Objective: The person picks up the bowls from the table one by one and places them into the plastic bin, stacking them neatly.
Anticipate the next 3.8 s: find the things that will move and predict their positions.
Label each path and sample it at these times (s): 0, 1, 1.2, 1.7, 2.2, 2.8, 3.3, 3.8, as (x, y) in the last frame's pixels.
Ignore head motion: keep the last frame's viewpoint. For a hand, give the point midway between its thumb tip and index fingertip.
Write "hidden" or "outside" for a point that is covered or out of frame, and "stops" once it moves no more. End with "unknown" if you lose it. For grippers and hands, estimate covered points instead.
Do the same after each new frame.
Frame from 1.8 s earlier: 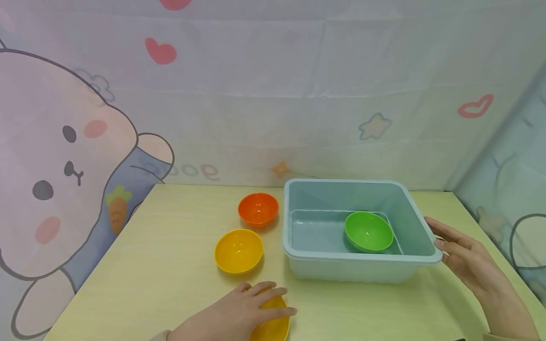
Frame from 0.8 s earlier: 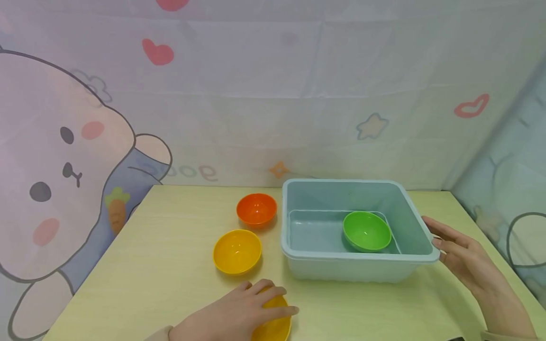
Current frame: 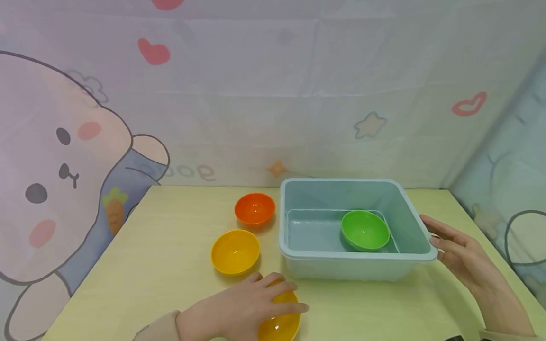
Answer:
yellow plastic bowl: (273, 313) (293, 315) (297, 316) (304, 316) (309, 312) (320, 305) (331, 293) (342, 274)
left hand: (295, 320) (312, 327) (315, 327) (320, 328) (323, 325) (334, 322) (346, 309) (355, 289)

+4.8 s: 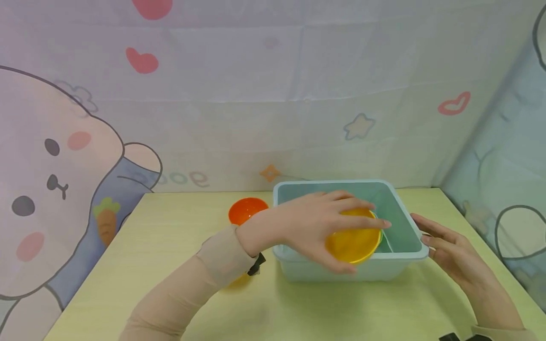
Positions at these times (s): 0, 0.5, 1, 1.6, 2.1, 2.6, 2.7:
yellow plastic bowl: (352, 234) (348, 210) (352, 201) (358, 203) (364, 205) (367, 207) (367, 209)
left hand: (363, 244) (360, 219) (364, 207) (368, 208) (374, 209) (378, 212) (378, 213)

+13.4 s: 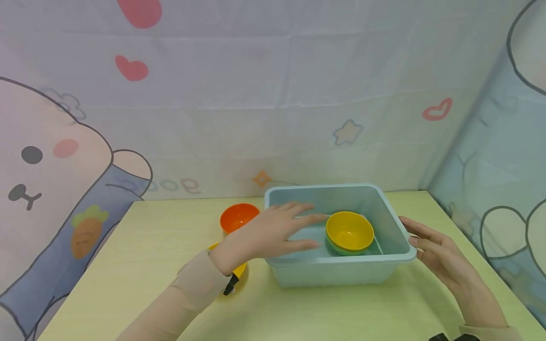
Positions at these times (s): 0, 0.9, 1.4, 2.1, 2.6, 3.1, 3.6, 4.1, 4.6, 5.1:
left hand: (317, 228) (294, 231) (279, 232) (265, 234) (257, 240) (251, 247) (249, 253) (247, 258) (244, 263) (243, 262)

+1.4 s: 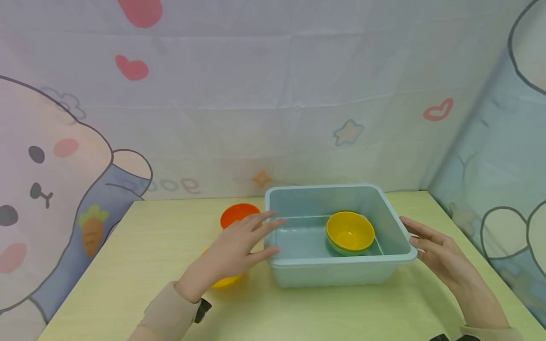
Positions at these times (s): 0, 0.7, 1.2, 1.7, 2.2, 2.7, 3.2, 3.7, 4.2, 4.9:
left hand: (280, 232) (265, 234) (258, 240) (252, 247) (249, 254) (247, 259) (244, 263) (243, 262) (243, 259) (243, 257)

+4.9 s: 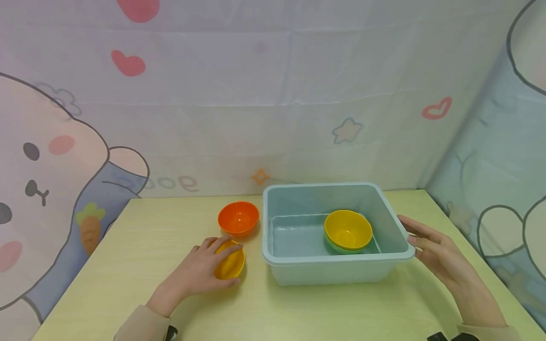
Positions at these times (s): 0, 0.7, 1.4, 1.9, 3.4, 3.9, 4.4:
yellow plastic bowl: (222, 260) (222, 259) (221, 255) (223, 250) (230, 229) (238, 220) (243, 213)
left hand: (241, 256) (241, 254) (240, 249) (241, 246) (247, 228) (254, 219) (260, 214)

